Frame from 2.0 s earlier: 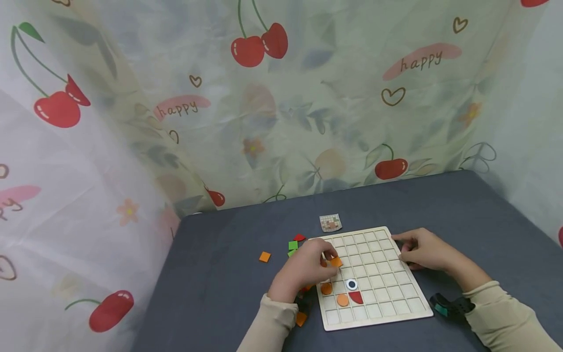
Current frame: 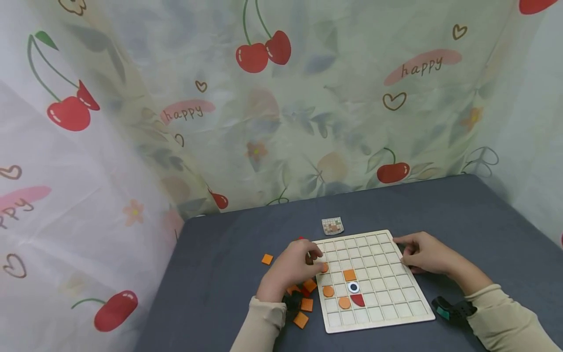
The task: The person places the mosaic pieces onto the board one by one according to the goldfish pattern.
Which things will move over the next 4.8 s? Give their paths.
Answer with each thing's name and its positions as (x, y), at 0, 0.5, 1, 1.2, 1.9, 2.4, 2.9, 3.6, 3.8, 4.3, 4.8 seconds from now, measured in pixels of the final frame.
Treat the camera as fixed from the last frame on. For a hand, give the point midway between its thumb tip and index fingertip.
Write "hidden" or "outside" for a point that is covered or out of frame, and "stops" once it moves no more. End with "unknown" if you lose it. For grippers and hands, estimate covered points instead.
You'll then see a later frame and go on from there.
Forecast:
red quarter-circle tile: (302, 239) (302, 239) (302, 240) (303, 239) hidden hidden (332, 247) (347, 261) stops
left hand: (323, 259) (302, 242) (305, 236) (306, 237) (306, 235) (307, 234) (331, 240) (346, 252) (346, 253) (344, 258) (346, 260)

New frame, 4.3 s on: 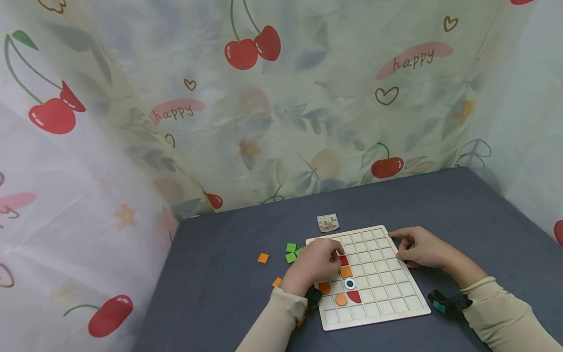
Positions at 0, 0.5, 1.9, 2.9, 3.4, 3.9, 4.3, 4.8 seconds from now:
orange square tile: (263, 258) (263, 258) (263, 258) (264, 257) (264, 258) (266, 258) (276, 251) (316, 251)
left hand: (339, 255) (342, 258) (269, 245) (266, 255) (267, 257) (269, 256) (279, 251) (316, 252)

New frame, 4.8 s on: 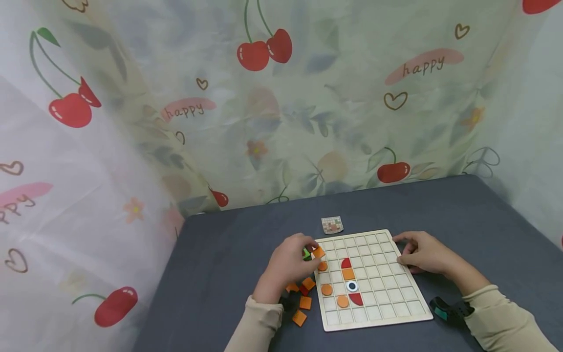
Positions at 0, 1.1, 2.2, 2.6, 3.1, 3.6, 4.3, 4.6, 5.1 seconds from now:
orange square tile: (318, 252) (362, 271) stops
left hand: (319, 253) (359, 269) (355, 269) (353, 266) (314, 255) (293, 260) (287, 266) (285, 272) (287, 278)

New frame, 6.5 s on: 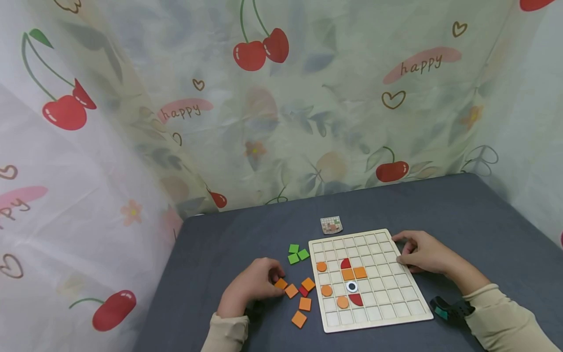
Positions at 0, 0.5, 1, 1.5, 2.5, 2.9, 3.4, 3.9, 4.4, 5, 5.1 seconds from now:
orange square tile: (281, 285) (279, 280) (306, 267) (343, 272) (372, 267) stops
left hand: (285, 282) (284, 278) (309, 267) (343, 270) (370, 264) (369, 269) (366, 264) (325, 259) (300, 269) (297, 279) (297, 281)

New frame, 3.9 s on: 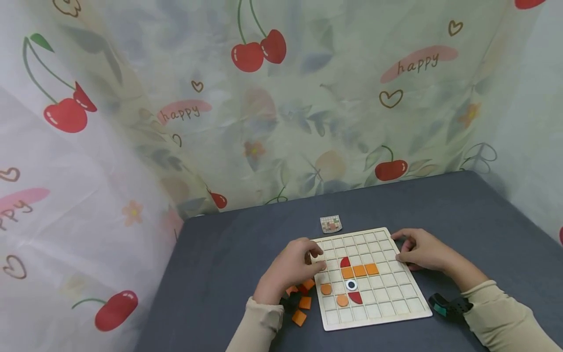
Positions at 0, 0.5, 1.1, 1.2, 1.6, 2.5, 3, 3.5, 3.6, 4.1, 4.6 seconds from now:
orange square tile: (291, 290) (291, 290) (291, 290) (291, 290) (292, 289) (292, 290) (298, 284) (330, 277) (340, 276) (366, 280) (366, 284)
left hand: (324, 258) (300, 267) (296, 277) (296, 280) (296, 285) (297, 287) (304, 282) (333, 275) (341, 274) (365, 279) (365, 282)

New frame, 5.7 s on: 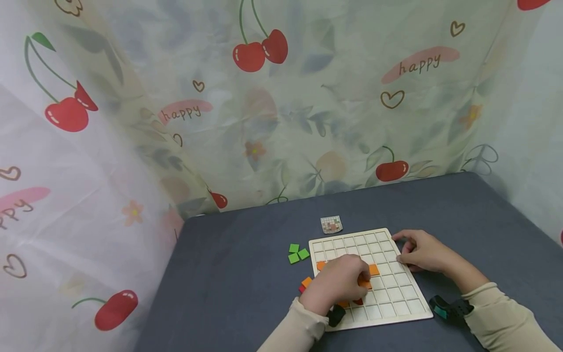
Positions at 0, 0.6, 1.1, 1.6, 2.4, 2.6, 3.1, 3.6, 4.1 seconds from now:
orange square tile: (307, 282) (307, 282) hidden hidden (308, 283) (308, 282) (308, 282) (308, 279) (324, 270)
left hand: (363, 283) (361, 284) (349, 275) (317, 269) (312, 281) (311, 282) (312, 280) (311, 278) (328, 268)

